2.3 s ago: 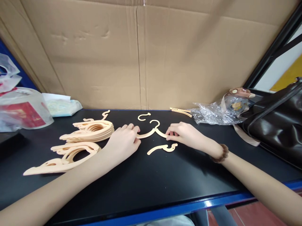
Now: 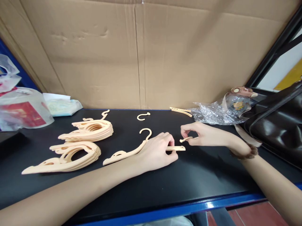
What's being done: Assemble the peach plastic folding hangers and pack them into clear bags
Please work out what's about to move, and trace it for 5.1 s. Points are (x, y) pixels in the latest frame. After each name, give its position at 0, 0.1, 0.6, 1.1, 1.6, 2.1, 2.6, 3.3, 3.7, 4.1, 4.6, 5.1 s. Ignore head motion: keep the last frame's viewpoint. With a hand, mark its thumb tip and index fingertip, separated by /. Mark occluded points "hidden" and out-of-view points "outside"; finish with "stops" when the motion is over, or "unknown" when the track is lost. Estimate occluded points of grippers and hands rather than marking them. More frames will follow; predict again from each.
peach folding hanger: (144, 142) (144, 142) (143, 141) (142, 141) (143, 141) (142, 142) (142, 142) (141, 142) (141, 142) (146, 144) (156, 143) (156, 140)
peach notched hanger end piece: (189, 139) (188, 139) (183, 139) (189, 142) (191, 145) (190, 144) (190, 146) (190, 142) (190, 141) (179, 139) (172, 139) (179, 135)
left hand: (172, 152)/(172, 150) (172, 152)/(172, 150) (182, 150)/(171, 149) (181, 145)/(171, 147) (182, 146)/(171, 147) (182, 146)/(171, 148) (181, 146)/(171, 147) (181, 149)/(173, 146) (178, 148)/(174, 145) (173, 151)/(182, 148) (153, 143)/(155, 138) (133, 148)/(138, 151)
right hand: (189, 140)/(189, 141) (188, 140)/(188, 141) (182, 144)/(184, 139) (189, 151)/(182, 142) (192, 154)/(184, 144) (191, 155)/(184, 144) (191, 156)/(184, 145) (186, 159)/(183, 150) (185, 155)/(177, 145) (181, 139)/(181, 143) (173, 149)/(169, 140) (176, 138)/(166, 133)

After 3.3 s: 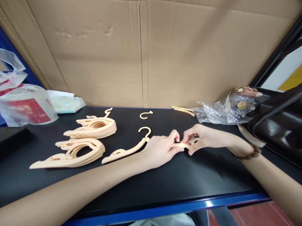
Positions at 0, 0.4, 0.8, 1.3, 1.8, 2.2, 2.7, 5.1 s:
peach folding hanger: (144, 140) (144, 140) (149, 142) (159, 141) (159, 138) (161, 146) (156, 146) hidden
peach notched hanger end piece: (193, 141) (194, 140) (182, 138) (175, 138) (182, 134) (167, 125) (152, 138) hidden
left hand: (184, 147)/(177, 145) (181, 146)/(177, 143) (177, 149)/(186, 146) (157, 141)/(158, 136) (137, 145)/(141, 149) (146, 143)/(154, 141) (152, 154)/(157, 132) unknown
right hand: (190, 157)/(186, 148) (189, 153)/(180, 143) (185, 138)/(185, 141) (177, 147)/(172, 138) (179, 136)/(169, 132) (173, 136)/(168, 132) (170, 155)/(157, 138) (173, 140)/(168, 137)

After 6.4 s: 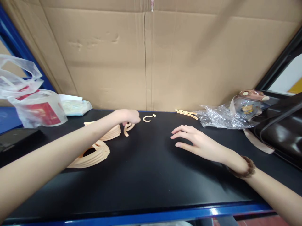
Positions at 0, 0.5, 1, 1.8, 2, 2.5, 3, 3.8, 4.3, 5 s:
peach hanger hook: (148, 117) (160, 120) (157, 132) (152, 141) stops
peach notched hanger end piece: (131, 126) (169, 143) (170, 147) (164, 150) stops
peach notched hanger end piece: (126, 130) (165, 150) (167, 166) (157, 163) stops
peach curved hanger arm: (187, 114) (187, 114) (179, 119) (155, 130) (153, 129) (143, 135) (148, 143) (152, 142) (151, 139) (147, 132)
peach curved hanger arm: (187, 112) (187, 112) (180, 116) (170, 129) (169, 130) (168, 134) (164, 136) (164, 138) (166, 137) (176, 129)
left hand: (140, 122)/(134, 127) (170, 137)/(166, 126) (170, 154)/(171, 140) (152, 132)/(150, 133) (150, 132)/(149, 132) (140, 135)/(142, 139) (156, 151)/(154, 136) (147, 146)/(157, 130) (158, 145)/(155, 131) (149, 139)/(152, 135)
right hand: (177, 145)/(172, 141) (187, 124)/(186, 117) (185, 121)/(182, 120) (178, 131)/(175, 130) (175, 133)/(173, 133) (172, 136)/(170, 137) (169, 152)/(164, 141) (169, 151)/(163, 141) (168, 149)/(163, 140) (176, 134)/(176, 133)

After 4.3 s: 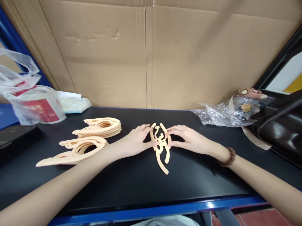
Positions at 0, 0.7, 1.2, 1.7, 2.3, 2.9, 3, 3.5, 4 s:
peach hanger hook: (157, 135) (157, 135) (157, 135) (156, 134) (159, 136) (156, 121) (152, 119) (158, 122) (167, 130)
peach curved hanger arm: (152, 136) (147, 129) (147, 129) (151, 122) stops
peach curved hanger arm: (168, 134) (176, 126) stops
left hand: (159, 142)/(155, 128) (150, 136)/(152, 132) (148, 133)/(151, 123) (150, 133)/(159, 134) (156, 137)/(156, 138) (151, 122)/(153, 125) (150, 123)/(151, 123) (163, 127)/(163, 126) (168, 135)/(166, 139)
right hand: (169, 145)/(163, 137) (176, 131)/(176, 130) (167, 148)/(162, 146) (168, 150)/(163, 149) (167, 153)/(169, 145) (168, 141)/(172, 145) (167, 143)/(172, 147) (170, 128)/(169, 119) (171, 125)/(173, 130)

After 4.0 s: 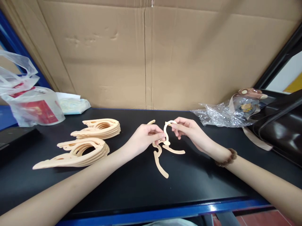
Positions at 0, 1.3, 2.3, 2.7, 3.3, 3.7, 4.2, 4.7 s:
peach hanger hook: (167, 131) (174, 130) (176, 122) (170, 128) (172, 129) (171, 131) (170, 133) (170, 134)
peach curved hanger arm: (151, 122) (152, 127) (148, 134) (150, 137) (151, 138) (150, 139) (147, 140) (146, 140)
left hand: (168, 136)/(166, 140) (150, 125)/(152, 133) (159, 134)/(155, 139) (168, 139)/(155, 145) (170, 143)/(156, 148) (171, 146)/(159, 148) (169, 148)/(158, 150) (170, 150)/(156, 150)
right hand: (171, 126)/(173, 130) (177, 128)/(179, 126) (175, 120)/(176, 123) (170, 126)/(169, 130) (169, 136)/(167, 131) (168, 138)/(170, 135) (167, 142)/(172, 139) (164, 142)/(172, 140)

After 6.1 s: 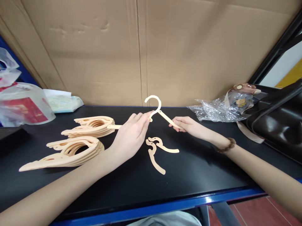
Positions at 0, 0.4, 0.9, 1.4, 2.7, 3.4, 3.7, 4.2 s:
peach hanger hook: (156, 104) (153, 108) (161, 116) (165, 121) (163, 122) (161, 121) (160, 121) (160, 116)
peach curved hanger arm: (128, 125) (137, 131) (142, 139) (144, 144) (135, 142) (134, 142) (135, 142) (136, 137)
peach curved hanger arm: (170, 121) (170, 125) (168, 129) (169, 132) (169, 134) (167, 135) (167, 134) (166, 131)
left hand: (149, 120)/(153, 117) (153, 123)/(156, 124) (160, 129)/(165, 131) (163, 135)/(168, 137) (163, 135)/(161, 140) (162, 135)/(159, 138) (160, 134)/(158, 135) (158, 130)/(160, 129)
right hand: (173, 120)/(171, 128) (173, 126)/(172, 130) (171, 130)/(167, 129) (172, 135)/(168, 134) (171, 134)/(170, 137) (169, 133)/(170, 139) (168, 133)/(171, 140) (167, 130)/(170, 136)

